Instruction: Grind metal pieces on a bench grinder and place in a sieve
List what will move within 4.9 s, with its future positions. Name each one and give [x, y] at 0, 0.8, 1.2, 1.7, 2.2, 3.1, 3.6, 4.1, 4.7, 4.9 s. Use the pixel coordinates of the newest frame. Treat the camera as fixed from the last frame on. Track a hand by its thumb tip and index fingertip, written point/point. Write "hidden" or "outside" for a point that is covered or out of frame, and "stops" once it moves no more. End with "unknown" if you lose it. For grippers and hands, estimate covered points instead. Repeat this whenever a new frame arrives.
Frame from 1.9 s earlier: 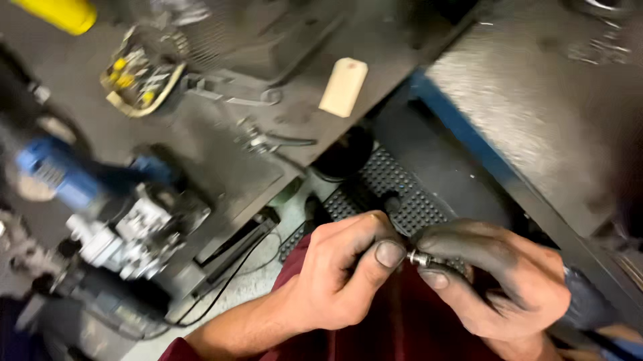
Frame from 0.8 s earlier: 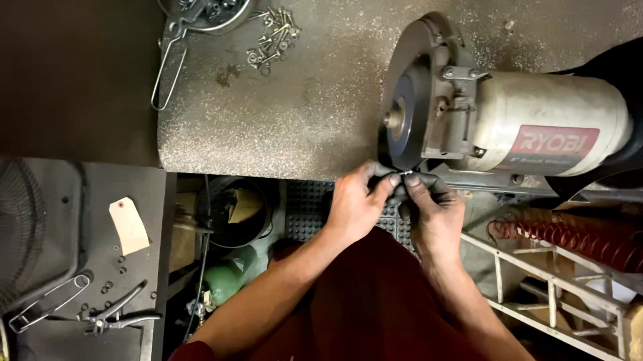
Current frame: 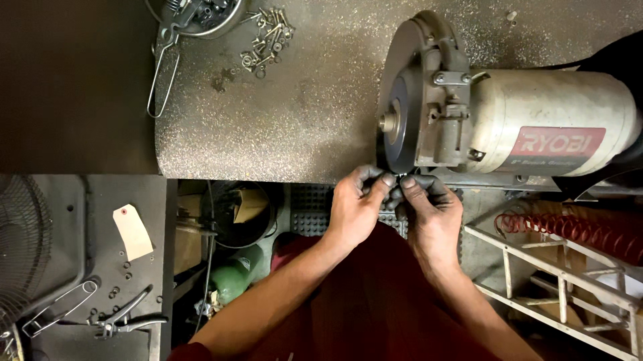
small silver bolt with washer: [399, 175] [394, 203] [296, 241] [79, 355] outside [204, 220] [364, 198] [397, 173] [397, 189] [394, 219]
left hand: [388, 175]/[390, 182] [379, 209]/[379, 203] [274, 254]/[276, 245] outside outside [185, 219]/[198, 214] [364, 200]/[363, 197] [397, 176]/[393, 175] [390, 196]/[392, 188] [386, 220]/[389, 211]
right hand: [407, 178]/[404, 182] [403, 215]/[407, 201] [309, 247]/[311, 229] [114, 335]/[117, 320] outside [206, 232]/[214, 225] [363, 208]/[358, 213] [392, 184]/[389, 186] [394, 195]/[397, 189] [389, 216]/[398, 206]

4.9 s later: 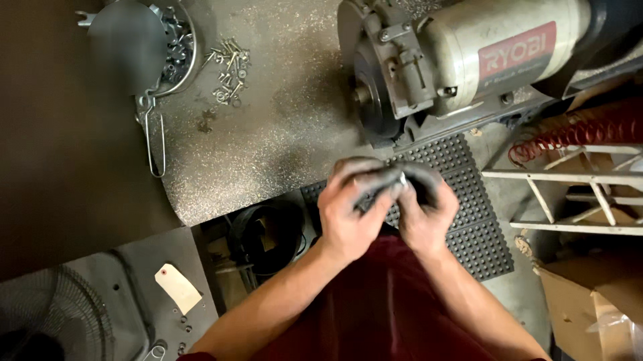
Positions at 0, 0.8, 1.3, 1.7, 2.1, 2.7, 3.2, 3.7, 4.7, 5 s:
small silver bolt with washer: [403, 179] [210, 128] hidden hidden hidden hidden hidden hidden hidden hidden
small brass-tinted screw: hidden hidden hidden hidden [194, 90] [305, 139] [386, 148] [386, 140] [383, 137] [388, 146]
left hand: [395, 182]/[393, 172] [212, 125]/[208, 125] [94, 46]/[84, 49] [152, 110]/[156, 109] [175, 96]/[173, 89] [299, 140]/[293, 127] [385, 154]/[382, 150] [383, 144]/[381, 143] [382, 141]/[379, 141] [385, 143]/[384, 144]
right hand: [398, 180]/[403, 169] [258, 173]/[260, 173] [217, 108]/[233, 108] [207, 102]/[209, 92] [192, 87]/[196, 85] [321, 147]/[322, 138] [393, 152]/[392, 154] [390, 141]/[389, 147] [387, 139]/[388, 143] [389, 151]/[389, 154]

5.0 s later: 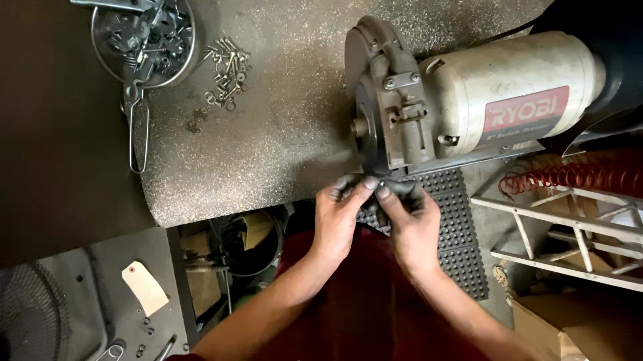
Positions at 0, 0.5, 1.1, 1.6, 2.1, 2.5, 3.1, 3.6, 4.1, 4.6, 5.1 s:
small brass-tinted screw: [380, 183] [378, 178] [376, 172] [381, 187] [376, 177] [374, 171] [382, 189] [376, 178] [376, 172] [375, 184] [374, 184]
right hand: [380, 189]/[379, 190] [381, 184]/[378, 187] [381, 174]/[380, 185] [384, 193]/[386, 194] [380, 184]/[378, 186] [379, 174]/[378, 184] [383, 195]/[387, 193] [378, 184]/[377, 189] [381, 176]/[379, 186] [384, 186]/[385, 188] [376, 191]/[378, 187]

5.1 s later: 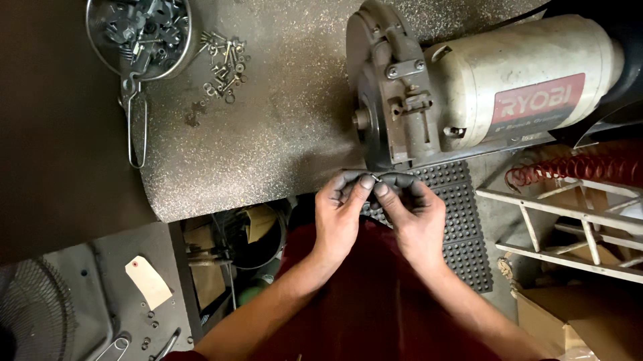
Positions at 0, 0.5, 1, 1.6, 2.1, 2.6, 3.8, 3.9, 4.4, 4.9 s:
small brass-tinted screw: [376, 178] [375, 165] [377, 168] [376, 171] [382, 169] [384, 168] [382, 170] [381, 170] [378, 195] [381, 188]
left hand: [370, 179]/[371, 174] [371, 167]/[370, 167] [373, 167]/[374, 167] [369, 171]/[370, 171] [376, 171]/[375, 174] [378, 170]/[379, 173] [377, 170]/[379, 179] [373, 172]/[376, 182] [356, 192]/[361, 201] [376, 194]/[380, 198]
right hand: [377, 186]/[380, 181] [376, 166]/[376, 172] [377, 171]/[379, 178] [378, 174]/[380, 178] [384, 171]/[385, 173] [386, 170]/[386, 172] [390, 172]/[387, 178] [389, 172]/[387, 178] [382, 199]/[380, 190] [384, 195]/[383, 188]

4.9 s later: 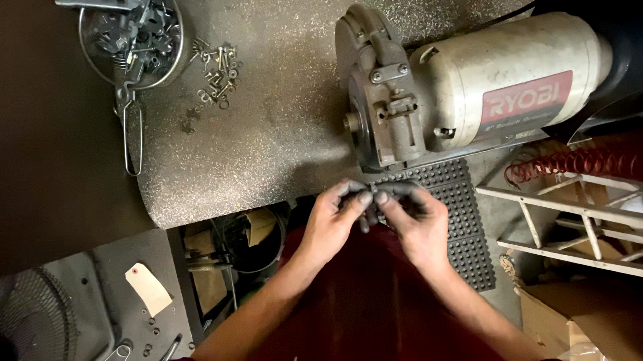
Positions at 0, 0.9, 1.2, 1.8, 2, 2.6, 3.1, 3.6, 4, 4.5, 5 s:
small brass-tinted screw: [374, 190] [378, 178] [372, 173] [378, 172] [375, 171] [377, 171] [384, 193] [370, 182] [373, 170] stops
left hand: [370, 195]/[374, 199] [373, 181]/[361, 172] [372, 176]/[371, 176] [374, 174]/[371, 180] [372, 176]/[371, 182] [374, 177]/[371, 181] [378, 197]/[373, 176] [364, 190]/[362, 180] [368, 175]/[367, 170] [371, 176]/[369, 174] [375, 177]/[372, 176]
right hand: [377, 196]/[376, 190] [384, 183]/[374, 179] [380, 175]/[373, 177] [388, 173]/[380, 179] [383, 172]/[375, 180] [387, 173]/[378, 181] [392, 191]/[381, 203] [380, 187]/[373, 192] [378, 172]/[376, 181] [383, 171]/[377, 182] [387, 169]/[378, 183]

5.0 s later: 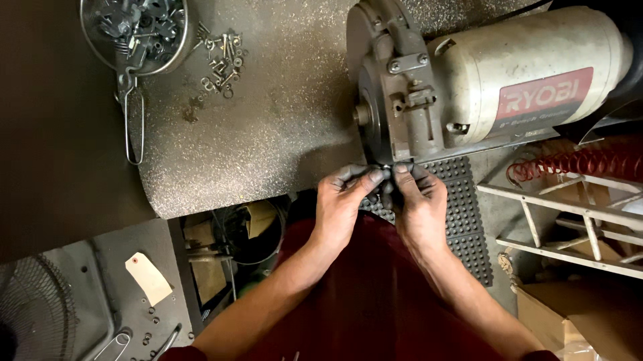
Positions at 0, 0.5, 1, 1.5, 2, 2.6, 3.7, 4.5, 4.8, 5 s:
small brass-tinted screw: [387, 167] [387, 167] [388, 167] [308, 172] [156, 164] [152, 128] hidden hidden hidden hidden
short metal screw: hidden hidden hidden hidden hidden hidden hidden [236, 120] [284, 164] [324, 186]
left hand: [385, 173]/[381, 172] [386, 175]/[381, 171] [381, 178]/[380, 173] [306, 179]/[302, 168] [135, 165]/[137, 151] [130, 130]/[127, 117] [214, 80]/[204, 71] [238, 135]/[229, 118] [279, 176]/[267, 150] [316, 196]/[310, 179]
right hand: [397, 165]/[387, 179] [398, 163]/[387, 177] [396, 165]/[385, 178] [315, 165]/[310, 185] [179, 164]/[184, 155] [171, 128]/[170, 135] [225, 127]/[242, 139] [234, 127]/[239, 126] [296, 173]/[300, 162] [333, 194]/[336, 182]

